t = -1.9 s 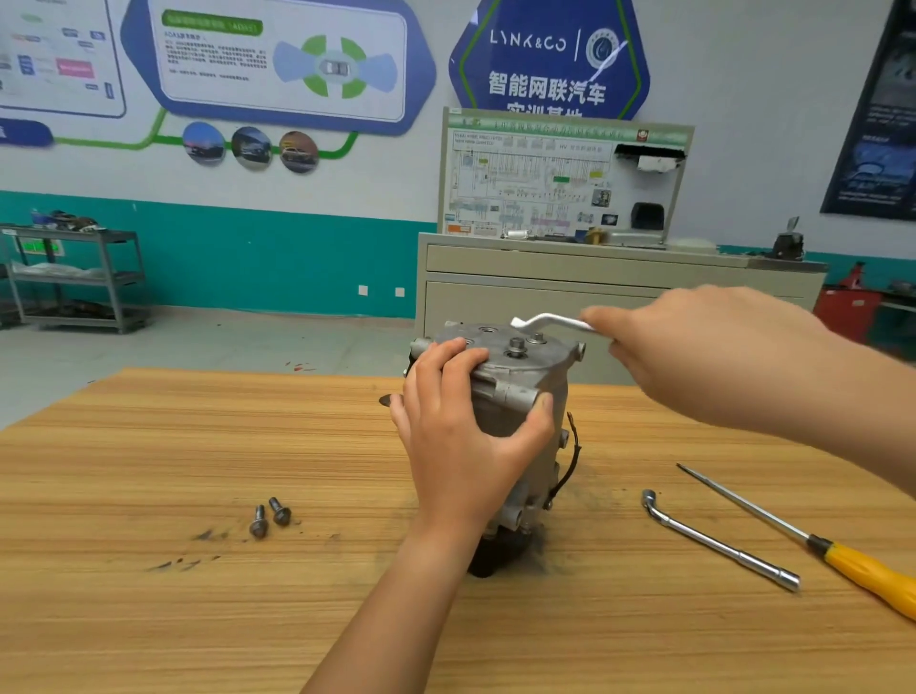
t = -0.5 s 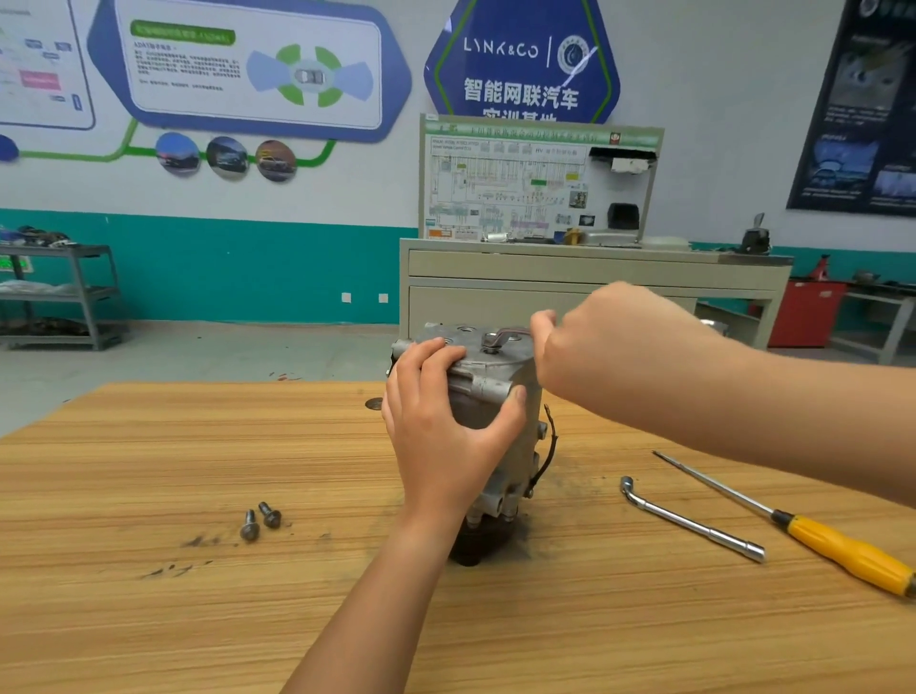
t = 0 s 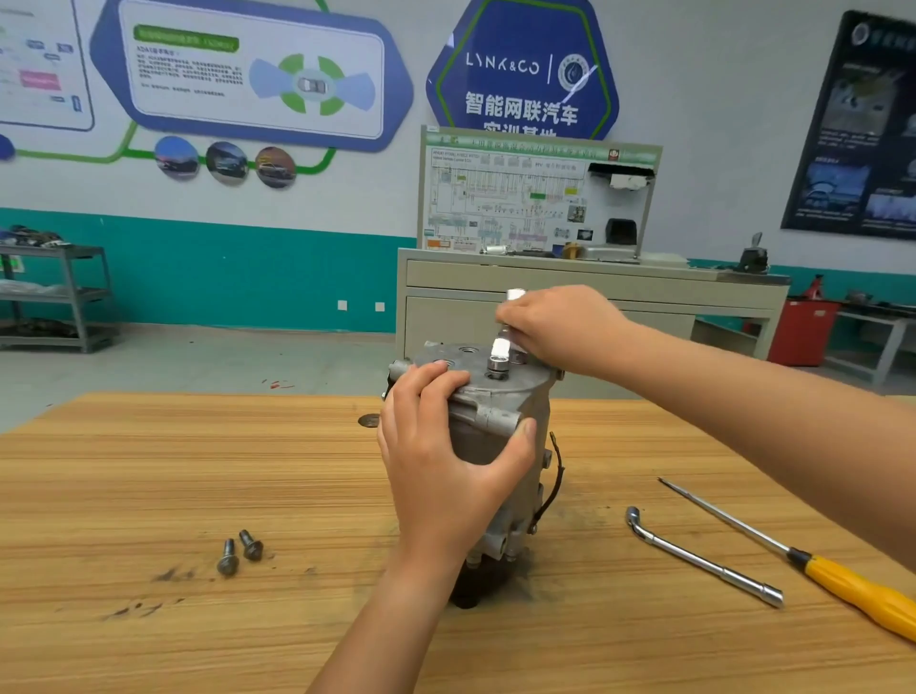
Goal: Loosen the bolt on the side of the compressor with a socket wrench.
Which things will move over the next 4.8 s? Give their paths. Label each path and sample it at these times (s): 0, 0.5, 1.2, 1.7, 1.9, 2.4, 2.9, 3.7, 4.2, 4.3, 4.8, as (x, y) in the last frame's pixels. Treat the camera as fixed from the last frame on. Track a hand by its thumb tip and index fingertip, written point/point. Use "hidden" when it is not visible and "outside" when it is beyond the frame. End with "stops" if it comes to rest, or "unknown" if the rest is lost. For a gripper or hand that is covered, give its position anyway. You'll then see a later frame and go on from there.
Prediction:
silver offset ring wrench: (505, 331) (564, 233) (552, 362) (505, 329) (496, 325) (575, 362) (555, 352) (532, 333) (597, 245) (588, 321) (552, 355)
right hand: (501, 317)/(499, 314) (553, 247)/(560, 258) (599, 372)/(574, 366) (498, 316)/(478, 299) (479, 300)/(469, 291) (572, 348)/(519, 315) (586, 350)/(534, 323) (528, 328)/(526, 321) (582, 268)/(573, 261) (583, 333)/(556, 304) (599, 343)/(534, 319)

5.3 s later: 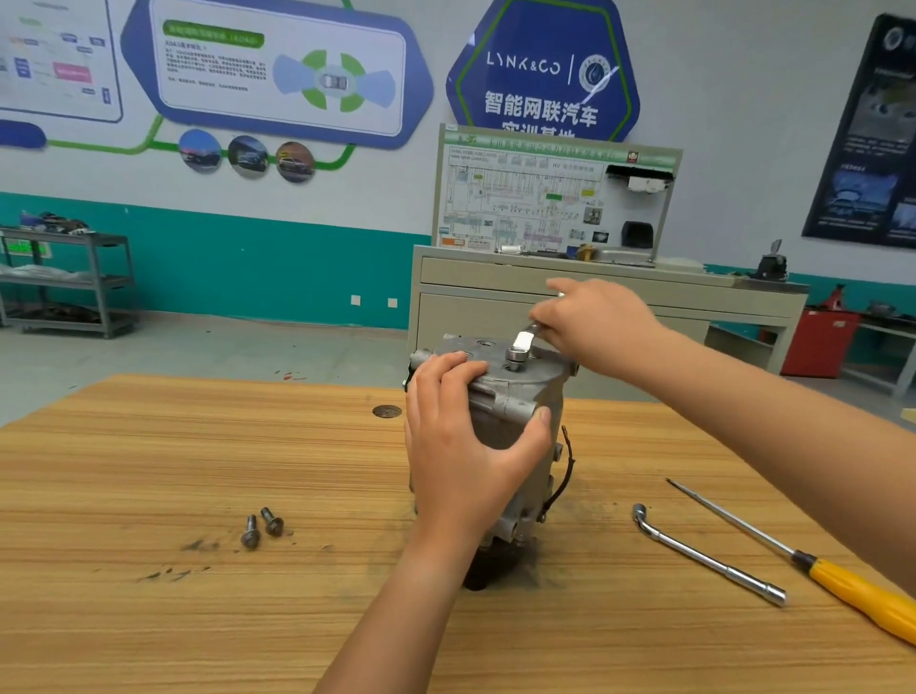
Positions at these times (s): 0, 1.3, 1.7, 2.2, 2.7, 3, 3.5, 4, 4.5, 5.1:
silver offset ring wrench: (534, 328) (563, 353) (506, 327) (587, 322) (553, 352) (571, 336) (552, 303) (591, 354) (550, 351) (500, 325)
right hand: (533, 314)/(528, 310) (615, 366)/(605, 366) (497, 315)/(479, 303) (586, 319)/(563, 313) (598, 369)/(584, 367) (583, 346)/(577, 329) (555, 299)/(554, 295) (604, 348)/(599, 350) (572, 372)/(592, 384) (482, 305)/(472, 303)

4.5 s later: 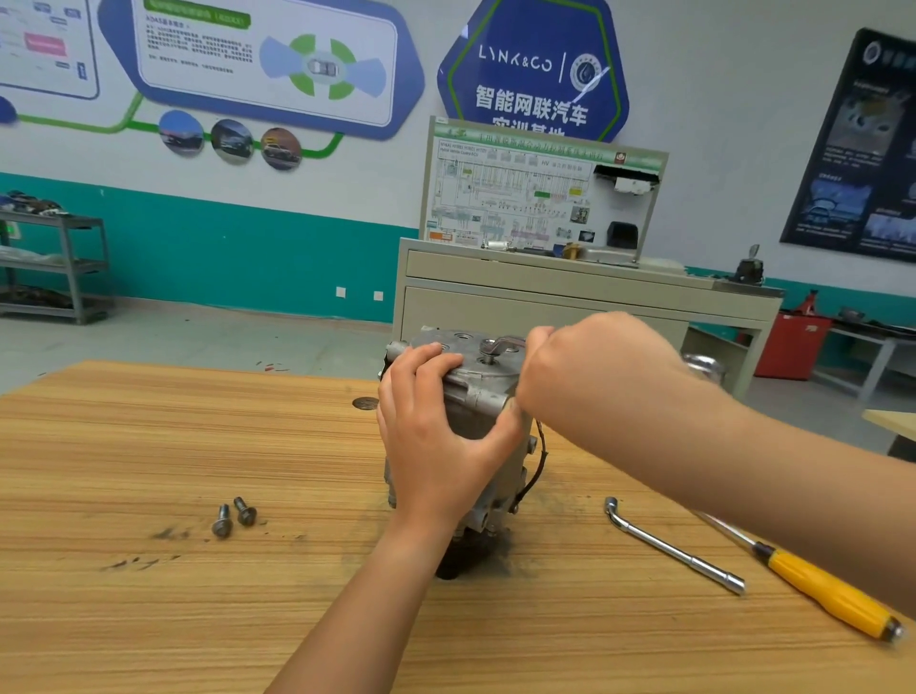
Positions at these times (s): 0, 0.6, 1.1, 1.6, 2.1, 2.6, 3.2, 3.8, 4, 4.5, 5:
silver offset ring wrench: (524, 343) (478, 318) (597, 228) (545, 340) (567, 321) (545, 339) (519, 320) (617, 201) (598, 244) (558, 344) (565, 342)
left hand: (521, 397)/(466, 358) (511, 399)/(463, 357) (512, 400)/(466, 356) (513, 399)/(465, 357) (515, 401)/(444, 344) (518, 400)/(442, 342) (518, 402)/(441, 337) (517, 404)/(442, 340) (516, 402)/(442, 342) (516, 401)/(445, 347) (516, 404)/(451, 358)
right hand: (544, 364)/(563, 376) (461, 297)/(451, 296) (592, 236)/(592, 251) (590, 342)/(554, 335) (592, 313)/(567, 309) (598, 325)/(554, 330) (516, 313)/(523, 315) (596, 211)/(594, 225) (601, 255)/(601, 268) (591, 354)/(573, 359) (565, 352)/(576, 346)

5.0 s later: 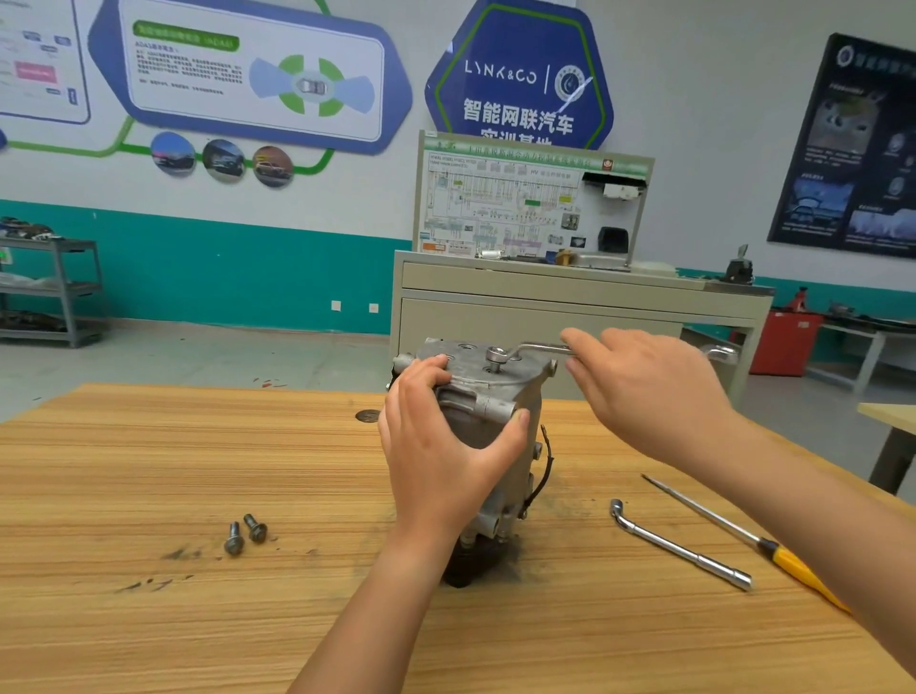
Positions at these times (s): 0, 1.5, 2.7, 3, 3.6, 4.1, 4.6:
silver offset ring wrench: (567, 349) (536, 352) (551, 346) (543, 354) (559, 347) (561, 227) (540, 344)
right hand: (567, 360)/(578, 353) (581, 387)/(575, 371) (565, 342)/(543, 341) (582, 366)/(557, 356) (559, 344)/(561, 345) (538, 221)/(532, 223) (563, 350)/(556, 353)

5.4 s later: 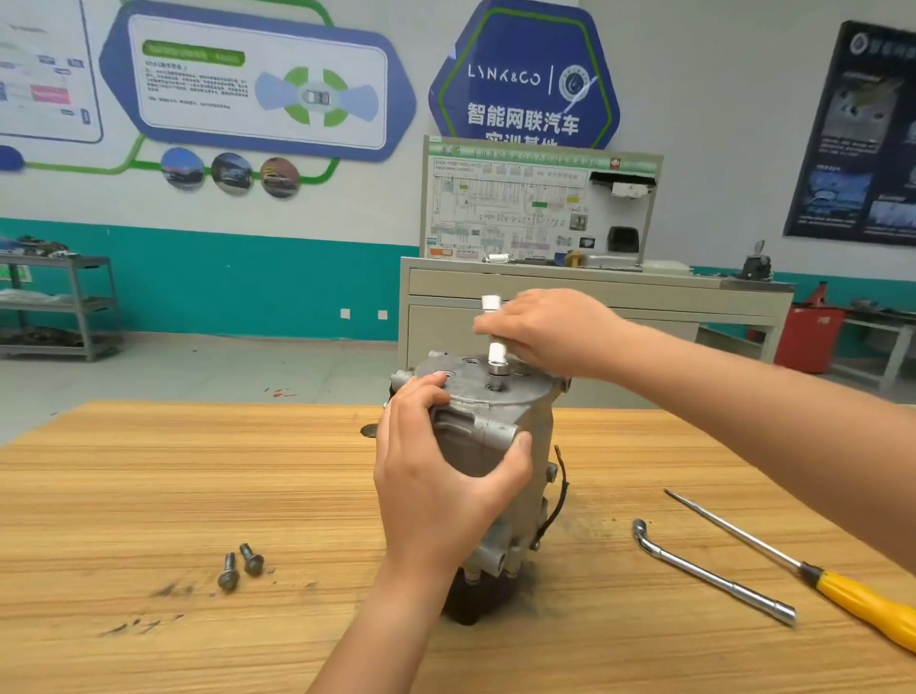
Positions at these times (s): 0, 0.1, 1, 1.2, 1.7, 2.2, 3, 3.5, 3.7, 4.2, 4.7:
silver offset ring wrench: (495, 339) (463, 342) (526, 365) (536, 364) (473, 339) (547, 334) (582, 360) (498, 297) (611, 242) (578, 368) (590, 352)
right hand: (489, 326)/(468, 320) (464, 328)/(417, 322) (578, 368)/(571, 383) (556, 377)/(571, 384) (455, 327)/(424, 311) (583, 340)/(556, 326) (610, 386)/(591, 348) (509, 285)/(501, 286) (591, 264)/(587, 275) (641, 377)/(597, 366) (607, 357)/(599, 350)

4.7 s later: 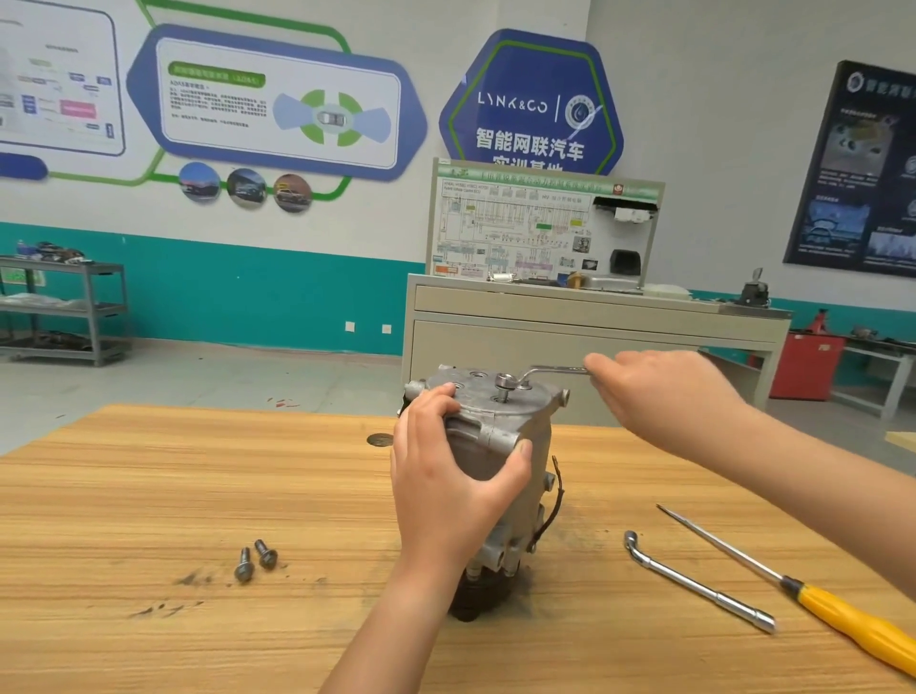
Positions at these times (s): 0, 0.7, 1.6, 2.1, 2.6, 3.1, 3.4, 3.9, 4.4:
silver offset ring wrench: (584, 371) (563, 347) (613, 405) (642, 452) (616, 412) (580, 411) (575, 410) (593, 412) (594, 395)
gray metal compressor: (484, 479) (483, 489) (504, 496) (527, 515) (519, 509) (496, 500) (496, 501) (495, 502) (497, 495)
hex flange bolt: (504, 388) hidden (224, 572) (234, 567) stops
left hand: (525, 443)/(468, 396) (511, 388)/(509, 383) (209, 575)/(241, 546) (468, 394)/(445, 372) (452, 403)/(465, 379) (427, 384)/(458, 374) (430, 384)/(462, 372) (438, 382)/(469, 375) (433, 390)/(439, 371)
right hand: (599, 376)/(592, 369) (550, 353)/(558, 391) (594, 397)/(627, 457) (600, 438)/(645, 501) (605, 398)/(608, 414) (603, 419)/(608, 413) (593, 412)/(612, 411) (560, 427)/(605, 425) (596, 393)/(633, 423)

